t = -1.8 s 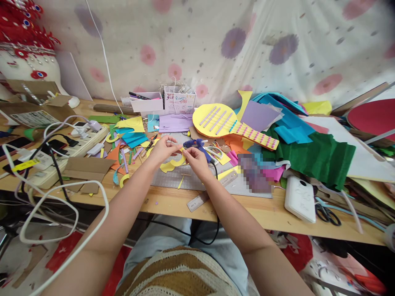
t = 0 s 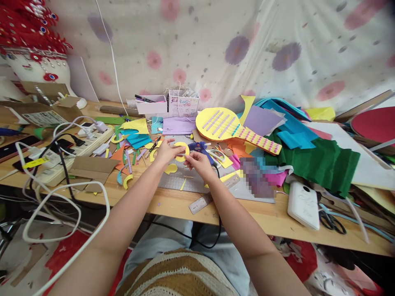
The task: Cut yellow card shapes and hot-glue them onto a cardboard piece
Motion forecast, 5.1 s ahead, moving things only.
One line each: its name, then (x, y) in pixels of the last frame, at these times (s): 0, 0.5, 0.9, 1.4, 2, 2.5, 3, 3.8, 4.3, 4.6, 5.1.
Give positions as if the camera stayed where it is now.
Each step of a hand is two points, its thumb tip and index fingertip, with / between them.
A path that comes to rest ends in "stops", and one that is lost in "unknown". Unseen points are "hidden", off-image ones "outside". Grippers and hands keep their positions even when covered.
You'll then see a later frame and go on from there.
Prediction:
yellow-faced cardboard crescent: (185, 148) (183, 146) (183, 147) (171, 145) (175, 146) stops
white-handled scissors: (215, 155) (215, 155) (215, 155) (215, 155) (215, 155) (210, 149) (228, 128) (183, 158) (184, 159) (185, 159) (203, 151)
left hand: (187, 145)/(176, 140) (181, 145)/(170, 141) (187, 151)/(177, 145) (173, 147)/(169, 145) stops
right hand: (184, 155)/(187, 160) (192, 149)/(193, 161) (188, 153)/(190, 158) (208, 157)/(215, 164) (210, 157)/(215, 152) (213, 156)/(214, 149) (226, 138)/(231, 135) (180, 165)/(191, 162) (180, 164)/(192, 162) (181, 164)/(193, 161) (198, 148)/(206, 152)

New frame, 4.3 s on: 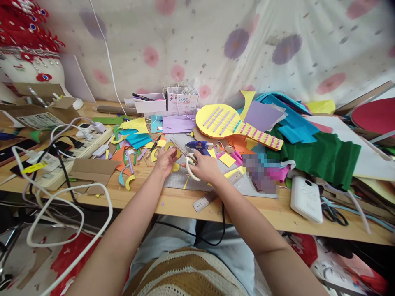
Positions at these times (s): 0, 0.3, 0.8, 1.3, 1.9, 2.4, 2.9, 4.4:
white-handled scissors: (188, 159) (188, 158) (207, 150) (222, 154) (235, 158) stops
blue hot glue gun: (200, 146) (200, 146) (200, 146) (200, 146) (207, 141) (210, 148) stops
right hand: (183, 163)/(194, 161) (183, 163)/(195, 160) (200, 146)/(207, 150) (226, 160)/(229, 156) (204, 149)/(204, 150) (206, 154)/(208, 160) stops

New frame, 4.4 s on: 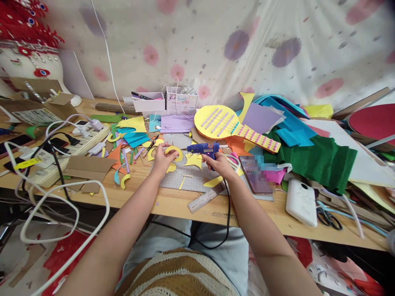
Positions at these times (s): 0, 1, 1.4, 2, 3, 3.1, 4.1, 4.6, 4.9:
yellow-faced cardboard crescent: (177, 150) (176, 149) (176, 149) (174, 148) (172, 146) (172, 146) (182, 150) (185, 150) (188, 150)
left hand: (179, 152)/(169, 147) (178, 152)/(168, 147) (179, 152)/(169, 147) (176, 150)/(166, 146) (172, 146)/(164, 145) (172, 146)/(164, 145) (180, 151)/(170, 147) (181, 152)/(177, 148) (169, 142)/(164, 147)
right hand: (202, 155)/(204, 160) (201, 155)/(204, 160) (202, 155)/(204, 159) (203, 153)/(207, 160) (200, 154)/(202, 157) (201, 153)/(202, 156) (199, 152)/(203, 148) (183, 162)/(187, 156) (188, 160)/(191, 157)

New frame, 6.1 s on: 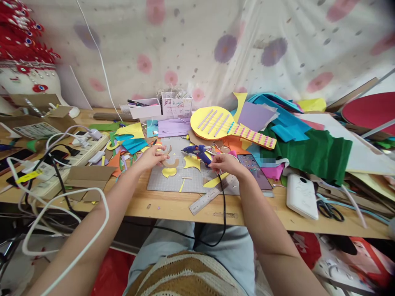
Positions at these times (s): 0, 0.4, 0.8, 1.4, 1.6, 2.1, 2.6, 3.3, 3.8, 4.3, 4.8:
white-handled scissors: (220, 154) (220, 154) (220, 154) (220, 154) (220, 154) (220, 154) (220, 154) (220, 154) (219, 152) (186, 160) (181, 162)
yellow card sheet with cutouts: (131, 130) (131, 130) (131, 130) (131, 130) (131, 128) (155, 138) (161, 154) (156, 140) stops
left hand: (171, 157)/(166, 150) (174, 163)/(172, 153) (177, 159)/(175, 152) (138, 133)/(138, 133) (138, 133)/(137, 132) (136, 137)/(130, 135) (143, 143)/(138, 134) (163, 146)/(161, 142) (158, 146)/(157, 144) stops
right hand: (208, 166)/(214, 168) (196, 161)/(201, 154) (202, 154)/(204, 155) (197, 156)/(199, 154) (196, 158)/(199, 156) (208, 143)/(214, 136) (173, 158)/(176, 153) (222, 151)/(224, 150) (226, 156)/(229, 154) (180, 162)/(186, 156) (181, 160)/(179, 169)

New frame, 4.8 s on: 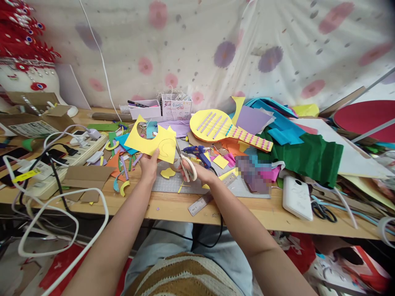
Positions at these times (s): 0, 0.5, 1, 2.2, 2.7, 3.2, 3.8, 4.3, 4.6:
yellow card sheet with cutouts: (154, 142) (158, 143) stops
left hand: (159, 148)/(156, 145) (163, 150)/(160, 145) (165, 151)/(162, 146) (166, 152)/(163, 149) (165, 152)/(164, 149) (163, 152)/(162, 147) (162, 152)/(160, 147) stops
right hand: (181, 161)/(179, 170) (181, 158)/(178, 168) (182, 158)/(181, 167) (184, 162)/(186, 169) (183, 163)/(185, 170) (184, 165)/(187, 170) (185, 167)/(189, 171) (185, 167)/(192, 171) (187, 168)/(194, 172)

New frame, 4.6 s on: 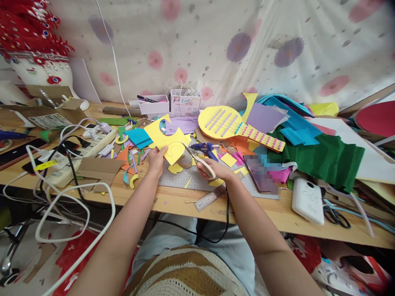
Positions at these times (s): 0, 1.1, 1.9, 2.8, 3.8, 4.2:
yellow card sheet with cutouts: (169, 141) (173, 142) stops
right hand: (195, 164)/(202, 169) (195, 162)/(198, 168) (195, 162)/(199, 168) (199, 166)/(205, 170) (199, 169)/(207, 172) (200, 174)/(204, 173)

